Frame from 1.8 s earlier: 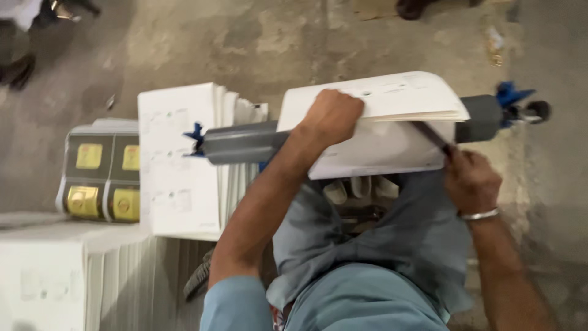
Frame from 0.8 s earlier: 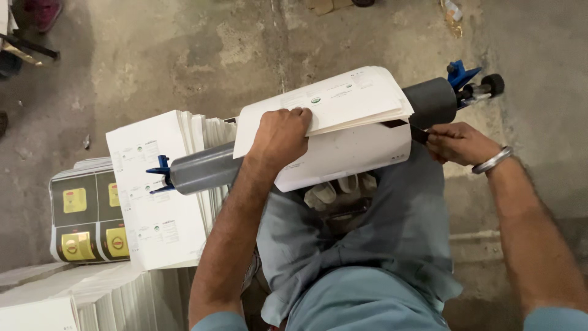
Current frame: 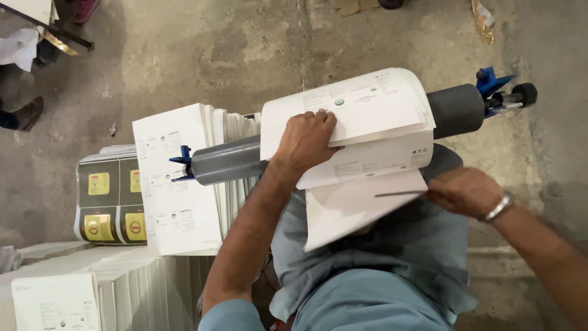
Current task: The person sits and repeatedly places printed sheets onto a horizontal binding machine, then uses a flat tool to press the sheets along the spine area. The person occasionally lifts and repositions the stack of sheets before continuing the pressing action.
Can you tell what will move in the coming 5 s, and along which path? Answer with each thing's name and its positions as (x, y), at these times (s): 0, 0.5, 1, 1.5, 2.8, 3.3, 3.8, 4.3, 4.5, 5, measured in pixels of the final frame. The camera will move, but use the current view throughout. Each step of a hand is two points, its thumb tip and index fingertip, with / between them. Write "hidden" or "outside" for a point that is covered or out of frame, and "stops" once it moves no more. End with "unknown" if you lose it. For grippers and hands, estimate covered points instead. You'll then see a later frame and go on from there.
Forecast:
stack of white printed sheets: (349, 110) (340, 93) (358, 104) (355, 108) (352, 123) (364, 158) (371, 181) (408, 157) (396, 173) (381, 193)
flat dark-bladed knife: (413, 193) (467, 166) (355, 177) (321, 168) (428, 195) hidden hidden hidden hidden hidden
roll of white printed paper: (367, 158) (358, 149) (356, 165) (357, 168) (358, 199) hidden hidden hidden (335, 204) (335, 204)
left hand: (334, 147)/(327, 120) (319, 109)/(321, 107) (325, 126)/(327, 126) (325, 124)/(327, 122) (331, 154)/(333, 146) (372, 234)/(367, 206) (263, 155)/(282, 147) (353, 192)/(343, 186) (351, 241)/(365, 242) (246, 148)/(262, 152)
right hand: (430, 196)/(435, 190) (469, 194)/(463, 185) (377, 198)/(365, 176) (329, 174)/(315, 157) (438, 196)/(413, 205) (403, 200)/(397, 193) (427, 241)/(425, 221) (517, 193)/(508, 180) (507, 198)/(501, 175) (498, 176)/(482, 167)

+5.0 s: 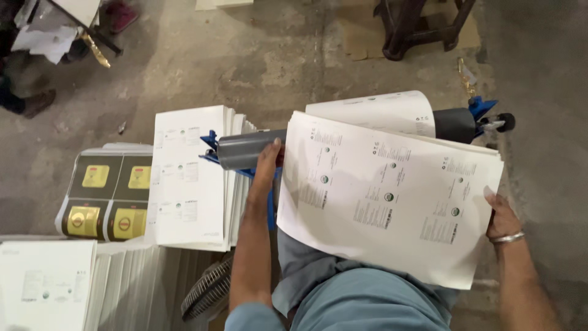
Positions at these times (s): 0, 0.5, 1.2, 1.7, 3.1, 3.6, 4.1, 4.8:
stack of white printed sheets: (388, 195) (397, 228) (382, 197) (396, 164) (369, 169) (386, 163) (415, 166) (405, 166)
flat dark-bladed knife: hidden (519, 182) hidden hidden (455, 135) hidden hidden hidden
left hand: (277, 140)/(287, 149) (293, 202)/(288, 178) (283, 207)/(270, 193) (300, 189)/(285, 183) (310, 204)/(299, 192) (298, 184)/(282, 173) (448, 191)/(460, 138) (359, 136)/(364, 93)
right hand: (487, 189)/(473, 186) (507, 217)/(492, 194) (478, 214)/(479, 204) (484, 210)/(473, 192) (408, 172)/(433, 134) (472, 188)/(478, 169) (455, 190)/(452, 181) (464, 197)/(461, 190)

